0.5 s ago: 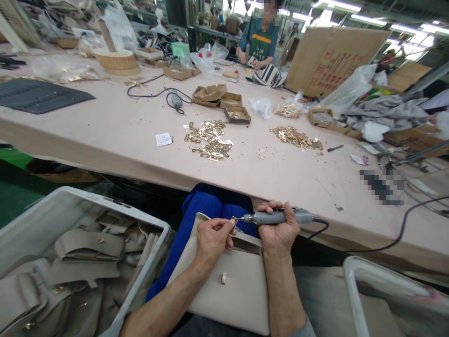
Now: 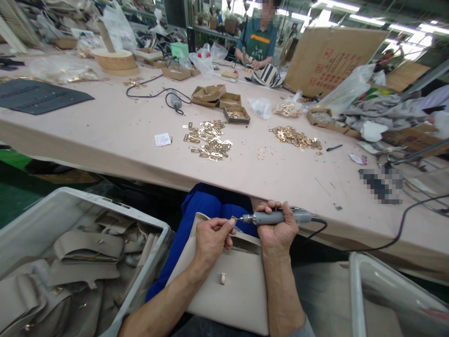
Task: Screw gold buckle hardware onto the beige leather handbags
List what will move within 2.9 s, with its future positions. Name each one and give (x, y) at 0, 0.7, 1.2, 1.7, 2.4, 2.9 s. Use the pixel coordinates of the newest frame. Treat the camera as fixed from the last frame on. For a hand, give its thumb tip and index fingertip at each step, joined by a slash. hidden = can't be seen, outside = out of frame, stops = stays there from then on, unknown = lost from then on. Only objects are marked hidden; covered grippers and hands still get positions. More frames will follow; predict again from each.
gray electric screwdriver: (278, 217) (289, 222) (299, 228) (295, 227) (295, 235) (292, 235)
right hand: (287, 203)/(281, 208) (300, 208)/(292, 211) (291, 215)/(285, 216) (286, 215)/(279, 217) (268, 218)/(266, 224) (260, 219)/(258, 232)

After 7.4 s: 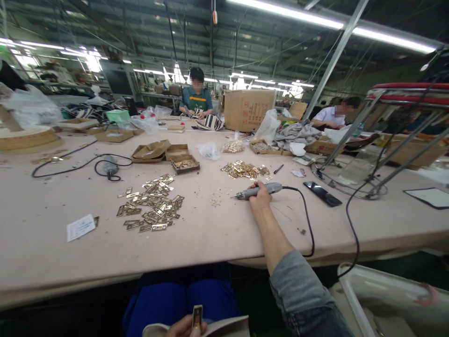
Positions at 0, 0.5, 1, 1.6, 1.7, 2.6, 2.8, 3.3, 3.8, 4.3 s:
gray electric screwdriver: (258, 191) (260, 192) (267, 201) (243, 297) (242, 301) (245, 310) (246, 309) (246, 309) outside (234, 336)
gold buckle plate: hidden hidden (195, 314) (193, 317) (192, 319) (194, 318) (195, 317) (194, 318) (192, 321) (190, 322)
right hand: (258, 181)/(261, 184) (259, 182)/(262, 185) (268, 189)/(270, 191) (243, 279)/(244, 281) (242, 283)/(242, 282) (240, 294)/(242, 296) (241, 293)/(242, 296) (242, 290)/(242, 296) outside (202, 325)/(208, 331)

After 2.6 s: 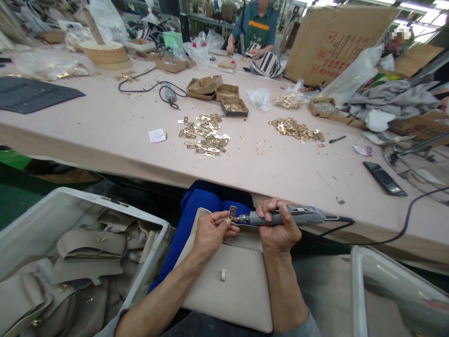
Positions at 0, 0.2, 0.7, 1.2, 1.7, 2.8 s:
right hand: (281, 207)/(281, 209) (281, 206)/(281, 209) (283, 206)/(281, 209) (255, 216)/(258, 218) (255, 208)/(258, 212) (255, 226)/(260, 220)

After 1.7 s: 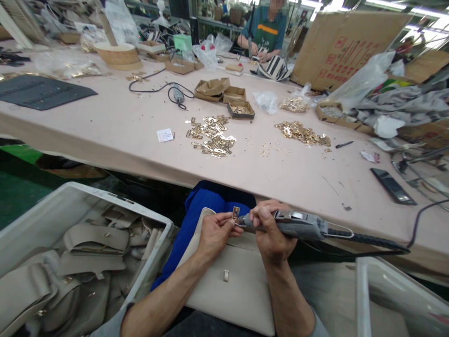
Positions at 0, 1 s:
gold buckle plate: (236, 214) (241, 222)
right hand: (262, 209)/(266, 214) (264, 227)/(268, 222)

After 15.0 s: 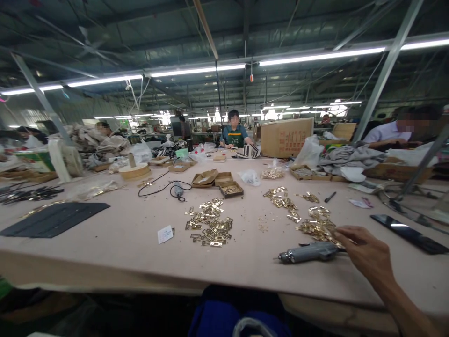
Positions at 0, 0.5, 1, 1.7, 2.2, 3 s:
gold buckle plate: hidden (313, 257) (297, 291) outside outside outside
right hand: (337, 232)/(338, 230) (318, 266)/(320, 255) unknown

